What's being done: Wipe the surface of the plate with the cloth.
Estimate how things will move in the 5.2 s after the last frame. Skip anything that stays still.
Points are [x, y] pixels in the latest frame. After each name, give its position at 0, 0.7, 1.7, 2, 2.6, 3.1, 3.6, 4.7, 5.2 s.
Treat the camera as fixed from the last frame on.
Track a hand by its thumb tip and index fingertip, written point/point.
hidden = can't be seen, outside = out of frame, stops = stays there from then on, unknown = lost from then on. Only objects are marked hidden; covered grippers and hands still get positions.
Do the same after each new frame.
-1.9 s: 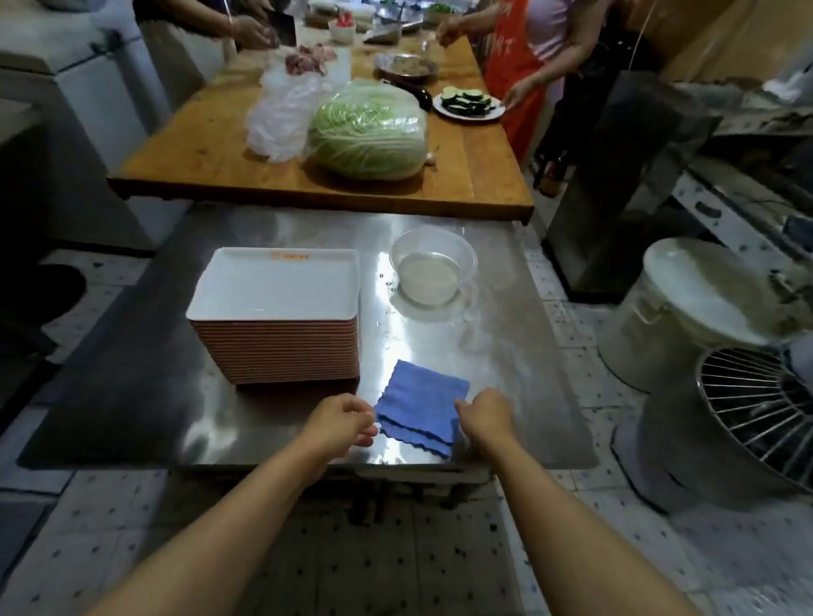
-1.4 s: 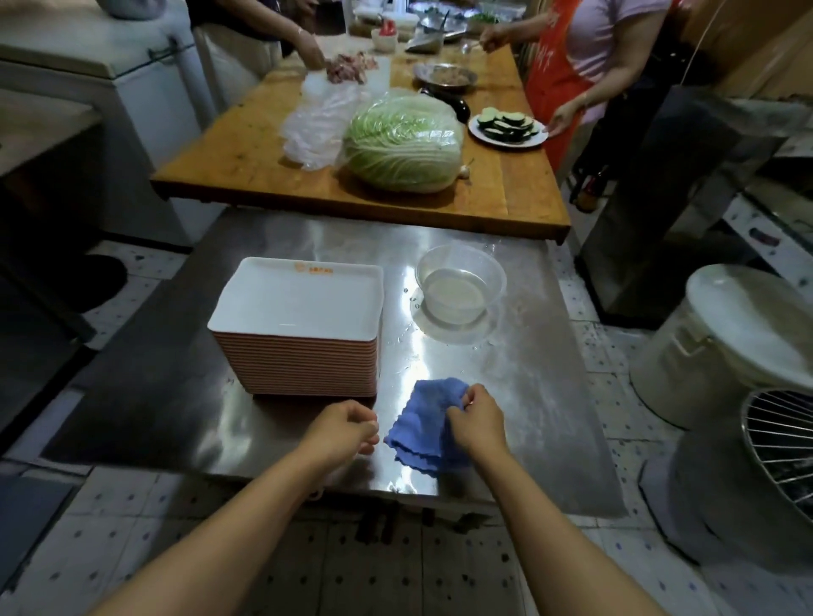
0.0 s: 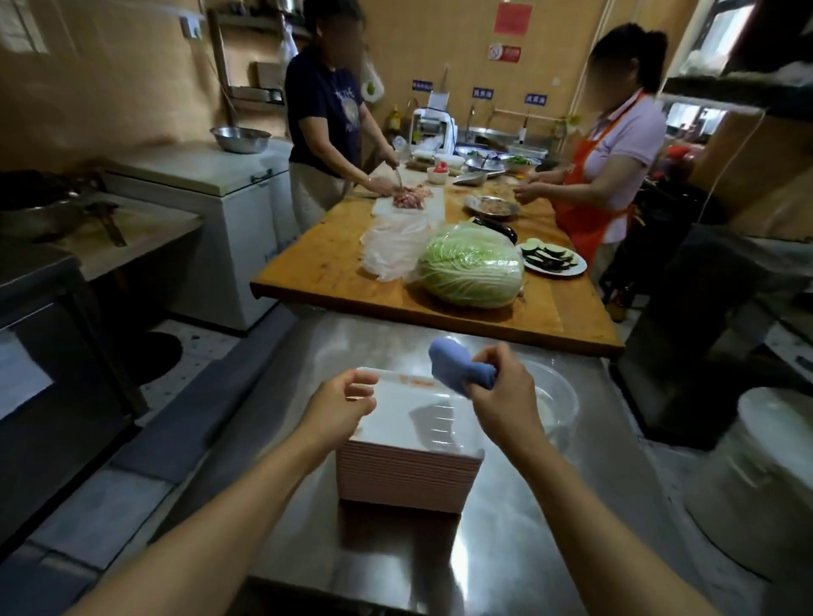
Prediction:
blue cloth: [457, 366] [460, 399] [358, 425] [385, 425] [427, 384] [363, 421] [459, 435] [523, 404] [422, 357]
red and white rectangular plate: [413, 413] [413, 413] [413, 413] [413, 413] [413, 413] [413, 413] [413, 413] [438, 376] [321, 402]
left hand: [371, 397]/[378, 380] [344, 407]/[359, 389] [344, 399]/[360, 377] [354, 403]/[361, 376] [349, 404]/[365, 377] [350, 399]/[362, 379] [349, 398]/[356, 387] [425, 369]/[414, 369] [267, 367]/[279, 384]
right hand: [472, 381]/[475, 368] [457, 427]/[460, 399] [358, 435]/[350, 416] [394, 454]/[384, 435] [427, 411]/[424, 395] [368, 446]/[361, 428] [483, 461]/[462, 442] [522, 402]/[519, 393] [418, 362]/[410, 345]

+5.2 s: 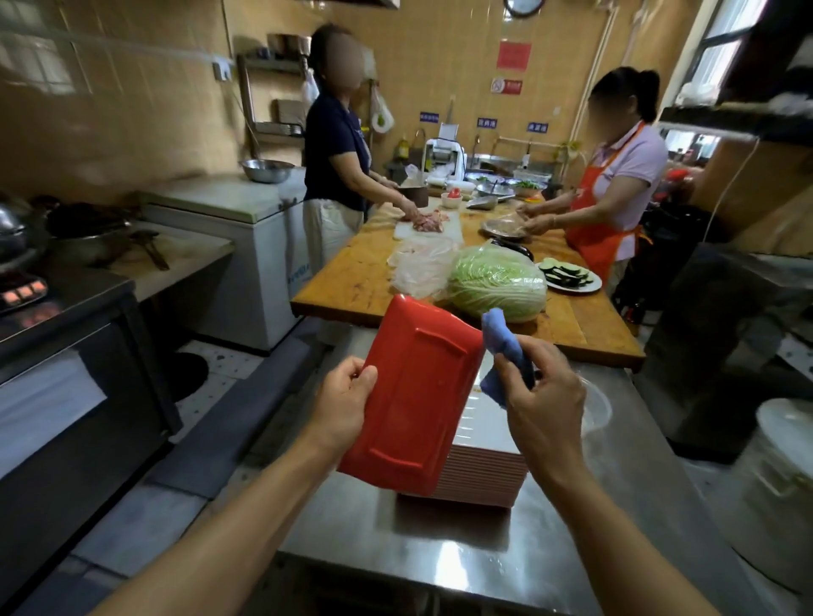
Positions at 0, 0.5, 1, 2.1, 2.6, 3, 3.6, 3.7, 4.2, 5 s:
blue cloth: [506, 352] [378, 330] [486, 336] [552, 395] [498, 318] [510, 360] [399, 390] [390, 385] [441, 387] [418, 422]
red and white rectangular plate: [413, 394] [392, 422] [440, 391] [462, 369] [471, 370] [442, 379] [443, 365] [435, 366] [355, 377] [322, 446]
left hand: [372, 363]/[380, 378] [354, 375]/[363, 392] [385, 361]/[399, 376] [448, 326]/[435, 302] [451, 340]/[441, 313] [408, 350]/[403, 342] [399, 347]/[414, 358] [387, 345]/[405, 355] [307, 359]/[309, 368] [318, 492]/[320, 479]
right hand: [500, 356]/[495, 342] [380, 330]/[389, 286] [485, 333]/[519, 302] [520, 398]/[520, 349] [489, 337]/[498, 303] [506, 374]/[507, 333] [399, 423]/[405, 364] [385, 416]/[391, 353] [443, 385]/[436, 370] [420, 414]/[419, 410]

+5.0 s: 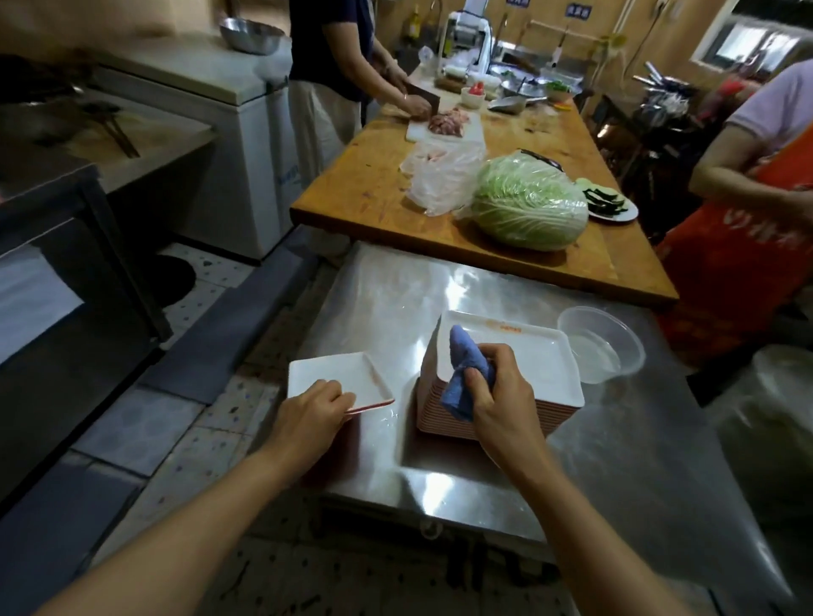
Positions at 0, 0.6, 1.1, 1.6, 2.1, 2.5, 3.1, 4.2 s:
blue cloth: [465, 371] [506, 385] [490, 324] [452, 329] [478, 368] [549, 365] [460, 350] [607, 382]
red and white rectangular plate: [340, 384] [335, 401] stops
left hand: [337, 432]/[340, 420] [353, 467]/[349, 434] [433, 355]/[420, 341] [431, 365]/[433, 335] [432, 362]/[435, 337] [429, 365]/[436, 344] [436, 361]/[441, 336] [501, 381]/[494, 352]
right hand: [468, 362]/[468, 357] [511, 379]/[509, 374] [498, 323]/[492, 321] [458, 335]/[449, 320] [488, 382]/[474, 374] [563, 368]/[549, 361] [472, 362]/[455, 345] [613, 391]/[609, 389]

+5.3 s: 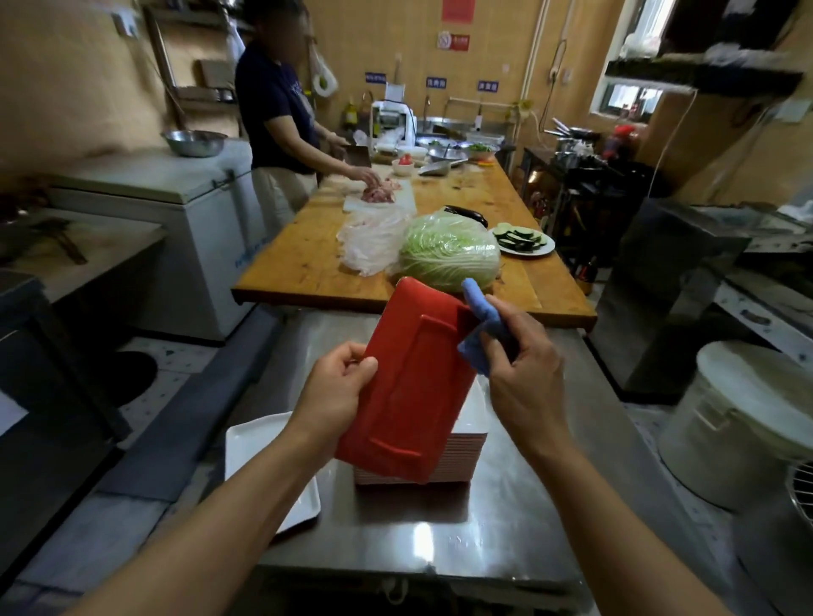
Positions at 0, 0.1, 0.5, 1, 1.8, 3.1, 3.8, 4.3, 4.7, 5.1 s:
blue cloth: [481, 325] [452, 321] [393, 321] [460, 342] [506, 375] [447, 350] [372, 364] [361, 389] [345, 412] [364, 408]
red and white rectangular plate: [409, 378] [397, 393] [380, 397] [414, 348] [419, 347] [380, 338] [336, 361] [242, 380] [250, 437] [261, 462]
left hand: [372, 358]/[383, 360] [359, 368]/[372, 368] [345, 367]/[356, 368] [367, 331]/[377, 330] [410, 307]/[387, 243] [353, 325]/[346, 320] [295, 342]/[302, 350] [186, 364]/[187, 359] [251, 442]/[252, 431] [265, 544]/[276, 518]
right hand: [486, 326]/[481, 293] [455, 329]/[452, 289] [398, 345]/[391, 277] [451, 340]/[488, 292] [475, 388]/[475, 336] [442, 367]/[453, 316] [371, 377]/[370, 328] [361, 371]/[359, 369] [348, 395]/[345, 396] [369, 395]/[362, 394]

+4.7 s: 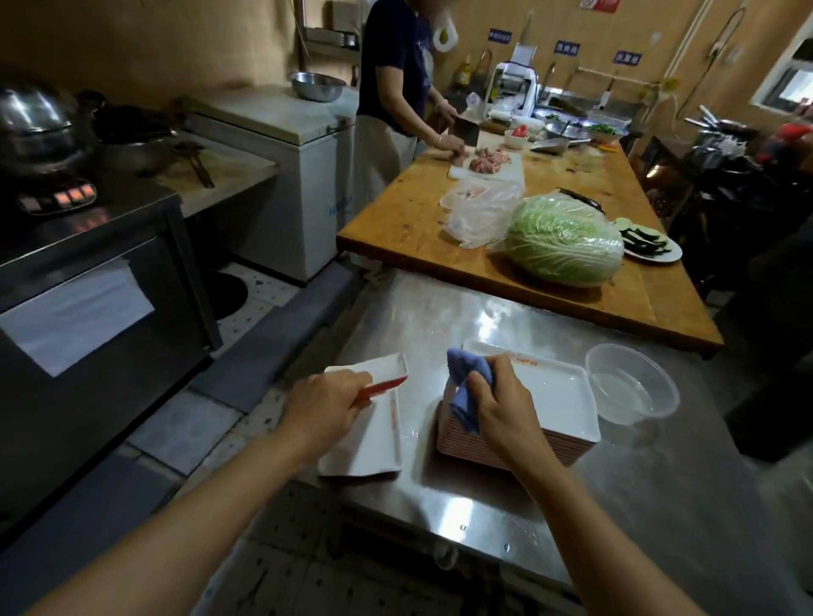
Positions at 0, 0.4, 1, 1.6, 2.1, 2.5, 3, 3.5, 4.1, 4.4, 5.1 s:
blue cloth: [466, 385] [487, 387] [521, 400] [484, 347] [470, 368] [519, 404] [556, 368] [510, 360] [499, 360] [494, 397] [624, 429]
red and white rectangular plate: [368, 385] [363, 410] [359, 418] [356, 412] stops
red and white rectangular plate: [531, 392] [531, 392] [531, 392] [531, 392] [531, 392] [531, 392] [531, 392] [531, 392] [531, 392] [531, 392] [581, 389]
left hand: [370, 390]/[369, 379] [359, 484]/[371, 464] [371, 497]/[372, 450] [458, 382]/[455, 359] [447, 394]/[457, 361] [453, 391]/[459, 362] [454, 393]/[465, 363] [453, 394]/[463, 362] [449, 394]/[460, 362] [449, 392]/[459, 365] [534, 426]/[529, 408]
right hand: [472, 369]/[469, 369] [494, 374]/[488, 371] [527, 390]/[521, 386] [487, 345]/[486, 342] [477, 386]/[466, 369] [527, 431]/[518, 411] [564, 373]/[557, 363] [514, 374]/[510, 359] [500, 391]/[491, 363] [513, 430]/[486, 402] [629, 425]/[623, 440]

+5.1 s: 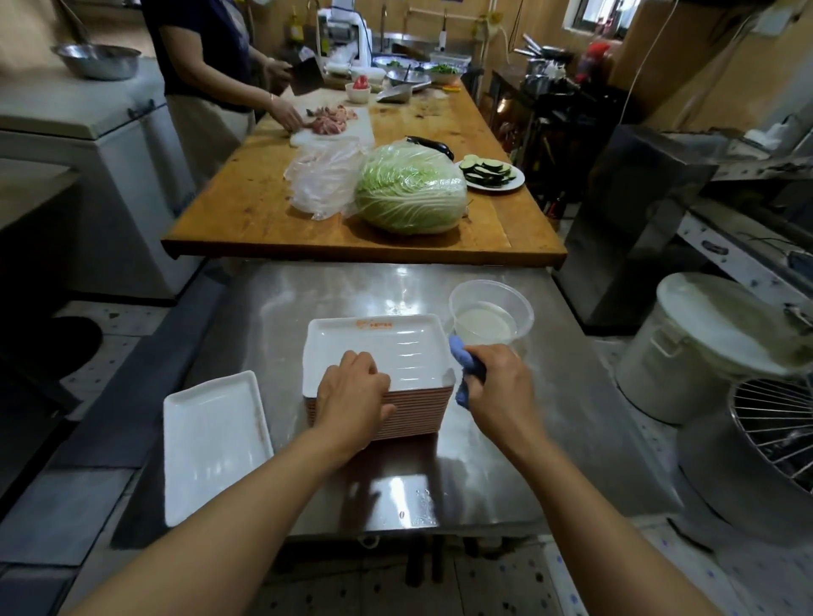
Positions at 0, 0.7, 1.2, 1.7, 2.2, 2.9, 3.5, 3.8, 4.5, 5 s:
blue cloth: [466, 367] [477, 350] [295, 284] [409, 282] [436, 394] [479, 361] [439, 317] [434, 340] [260, 382] [359, 351]
red and white rectangular plate: [379, 353] [389, 323] [283, 412] [311, 394] [368, 352] [379, 380] [327, 371] [327, 341] [325, 348] [218, 382]
left hand: [392, 391]/[387, 374] [364, 311]/[362, 317] [259, 354]/[273, 359] [264, 342]/[280, 346] [296, 322]/[311, 327] [348, 335]/[349, 281] [284, 335]/[277, 292] [275, 312]/[263, 301] [234, 322]/[264, 327] [151, 349]/[156, 353]
right hand: [470, 362]/[468, 378] [476, 333]/[472, 322] [301, 305]/[295, 232] [404, 282]/[434, 222] [414, 370]/[431, 343] [442, 379]/[425, 292] [430, 324]/[417, 260] [430, 363]/[432, 285] [251, 425]/[244, 342] [362, 349]/[354, 314]

